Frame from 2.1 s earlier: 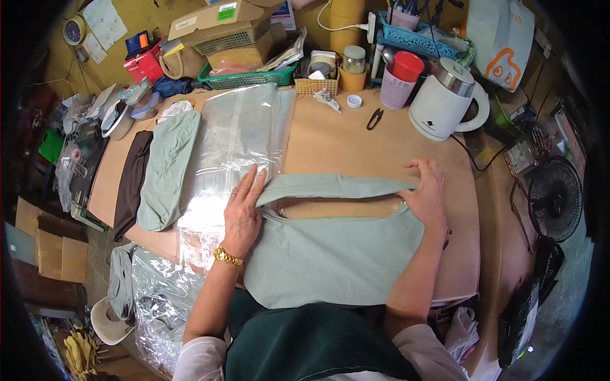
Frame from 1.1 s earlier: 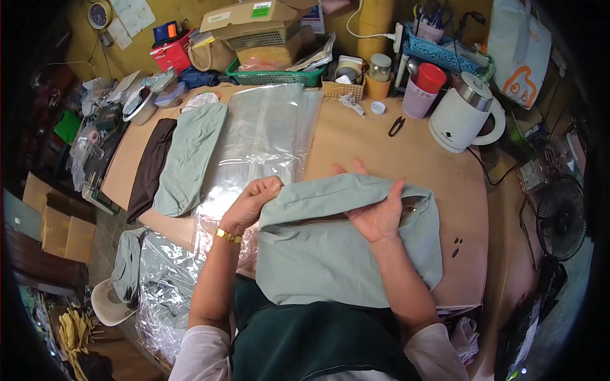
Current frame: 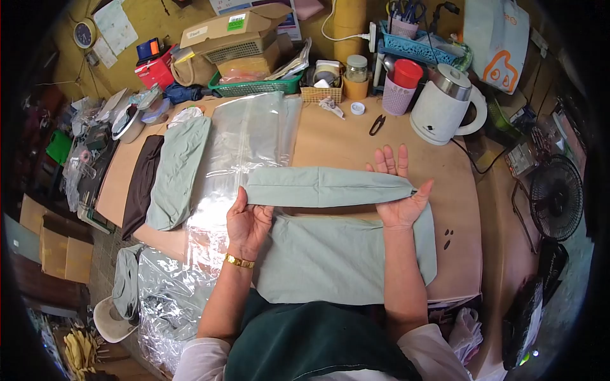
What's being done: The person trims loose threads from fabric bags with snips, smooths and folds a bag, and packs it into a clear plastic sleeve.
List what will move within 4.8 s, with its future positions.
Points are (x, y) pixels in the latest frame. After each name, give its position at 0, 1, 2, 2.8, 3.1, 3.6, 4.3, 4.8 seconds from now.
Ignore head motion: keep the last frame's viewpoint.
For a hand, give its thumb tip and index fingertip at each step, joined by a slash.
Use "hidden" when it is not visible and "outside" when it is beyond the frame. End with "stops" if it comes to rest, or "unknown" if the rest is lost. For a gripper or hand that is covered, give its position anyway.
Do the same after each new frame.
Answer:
black thread snips: (377, 125) (377, 125) (375, 125) (371, 153) (396, 160) (411, 153) (348, 223) (335, 220)
left hand: (236, 187)/(256, 178) (331, 271)/(321, 228) (327, 220)/(327, 215) (318, 209)/(314, 210) stops
right hand: (436, 182)/(398, 145) (328, 220)/(327, 215) (369, 130)/(375, 122) (364, 149)/(369, 132) (382, 154)/(384, 141) (413, 159)/(417, 153) (345, 228)/(352, 213) (330, 225)/(340, 217)

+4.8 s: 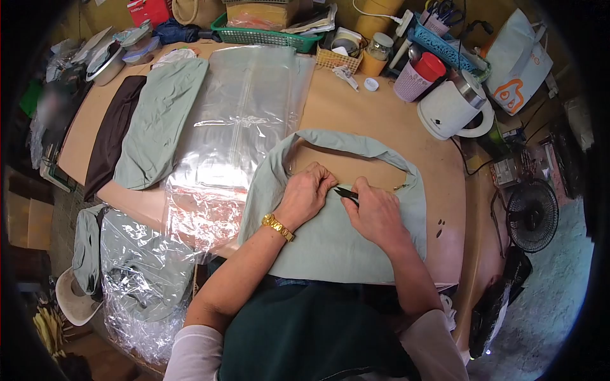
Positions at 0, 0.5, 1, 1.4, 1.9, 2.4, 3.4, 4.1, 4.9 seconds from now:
pale green fabric shoulder bag with zipper: (337, 227) (337, 225) (345, 225) (350, 220) (354, 216) (351, 222) (352, 225) (351, 230) (346, 232)
black thread snips: (348, 194) (361, 175) (366, 194) (369, 196) (368, 194) (365, 192) (400, 134) stops
left hand: (332, 181)/(327, 180) (313, 167)/(311, 173) (322, 197)/(328, 181) (337, 198)/(340, 188) (334, 186)/(332, 180) (330, 186)/(330, 185) (342, 254)/(350, 219) (308, 216)/(316, 203) (312, 245)/(313, 212)
right hand: (347, 199)/(359, 192) (360, 185)/(371, 178) (362, 202)/(371, 194) (359, 201)/(365, 193) (363, 196)/(365, 193) (357, 201)/(365, 187) (394, 141)/(398, 133) (385, 216)/(386, 211) (383, 221)/(386, 219)

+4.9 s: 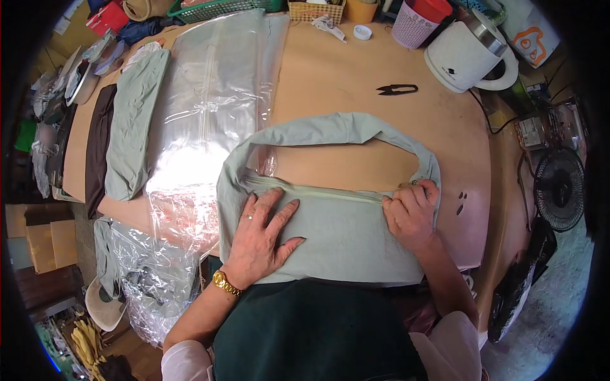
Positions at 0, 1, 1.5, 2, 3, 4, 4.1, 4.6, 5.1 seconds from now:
pale green fabric shoulder bag with zipper: (332, 231) (340, 187) (335, 184) (350, 182) stops
left hand: (299, 240)/(295, 202) (294, 253)/(297, 207) (180, 235)/(172, 218) (158, 241)/(146, 232) (153, 228)/(135, 216) (170, 172)/(165, 159) (173, 168)/(165, 162) (157, 143)/(152, 149) (155, 174)/(143, 161)
right hand: (388, 203)/(390, 202) (378, 195)/(395, 159) (384, 204)/(400, 161) (188, 234)/(182, 213) (174, 208)/(170, 195) (337, 205)/(343, 178) (337, 207)/(343, 180) (338, 206)/(344, 179) (307, 228)/(300, 210)

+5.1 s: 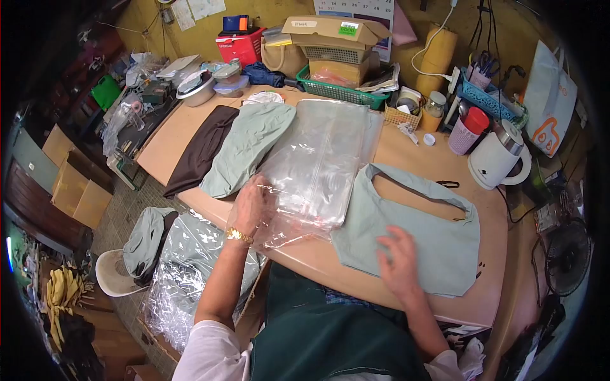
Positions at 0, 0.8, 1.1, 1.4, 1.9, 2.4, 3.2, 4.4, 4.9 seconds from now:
clear plastic sleeve: (313, 171) (309, 168) (308, 171) (306, 174) (305, 183) (260, 244) (288, 252) (354, 276) (351, 278)
left hand: (272, 190)/(266, 177) (266, 199)/(257, 175) (269, 221)/(255, 199) (259, 218)/(267, 220) (275, 236)/(284, 247) (213, 304)/(217, 318) (332, 296)/(328, 273) (348, 237)/(335, 249) (342, 246)/(332, 253)
right hand: (381, 254)/(381, 240) (268, 201)/(284, 173) (268, 195)/(280, 168) (260, 210)/(271, 176) (259, 229)/(270, 183) (273, 219)/(282, 167) (326, 254)/(320, 254) (366, 244)/(374, 249) (362, 252)/(371, 254)

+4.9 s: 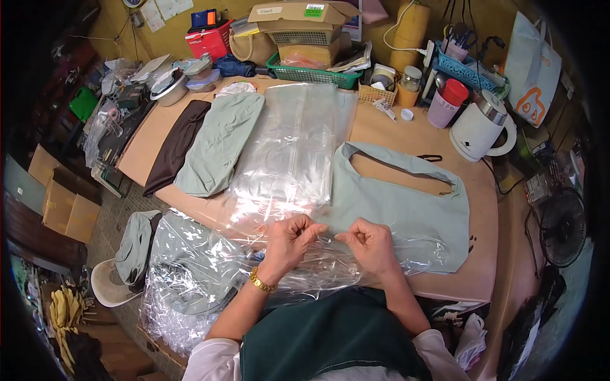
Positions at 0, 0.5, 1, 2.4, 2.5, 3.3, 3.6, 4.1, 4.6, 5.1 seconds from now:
clear plastic sleeve: (334, 262) (331, 255) (333, 254) (296, 263) (285, 263) (278, 249) (341, 265) (311, 256) (290, 257) (350, 252)
left hand: (320, 229)/(311, 237) (332, 220)/(331, 244) (316, 228)/(318, 226) (300, 232)/(299, 246) (288, 222)/(293, 240) (154, 192)/(178, 186) (288, 270)/(279, 274) (311, 199)/(298, 201) (277, 189)/(298, 209) (259, 228)/(275, 230)
right hand: (342, 233)/(352, 235) (308, 256)/(328, 264) (341, 234)/(349, 234) (320, 270)/(319, 250) (327, 301)/(324, 288) (366, 247)/(354, 240) (460, 238)/(453, 238) (378, 283)/(378, 221) (318, 295)/(321, 285) (488, 227)/(476, 226)

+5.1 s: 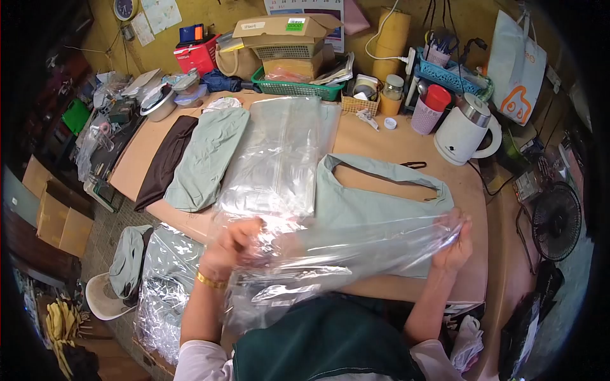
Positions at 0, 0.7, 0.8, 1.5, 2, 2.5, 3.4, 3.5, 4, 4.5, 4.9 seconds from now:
clear plastic sleeve: (329, 262) (293, 262) (306, 261) (298, 267) (327, 262) (340, 267) (330, 256) (353, 257) (360, 253) (340, 253) (292, 247)
left hand: (240, 241)/(256, 242) (215, 195)/(226, 217) (212, 214)/(222, 230) (224, 206)/(239, 207) (250, 255)/(266, 252) (265, 278)/(276, 266) (239, 233)/(251, 230) (280, 285)/(287, 275) (271, 265)/(274, 252) (256, 231)/(269, 226) (210, 224)/(226, 222)
right hand: (471, 230)/(459, 230) (392, 282)/(396, 284) (391, 284)/(390, 284) (394, 287)/(387, 283) (419, 247)/(411, 243) (440, 235)/(432, 234) (427, 239)/(411, 231) (458, 229)/(439, 217) (446, 227)/(433, 229) (437, 248)/(412, 249) (378, 284)/(375, 280)

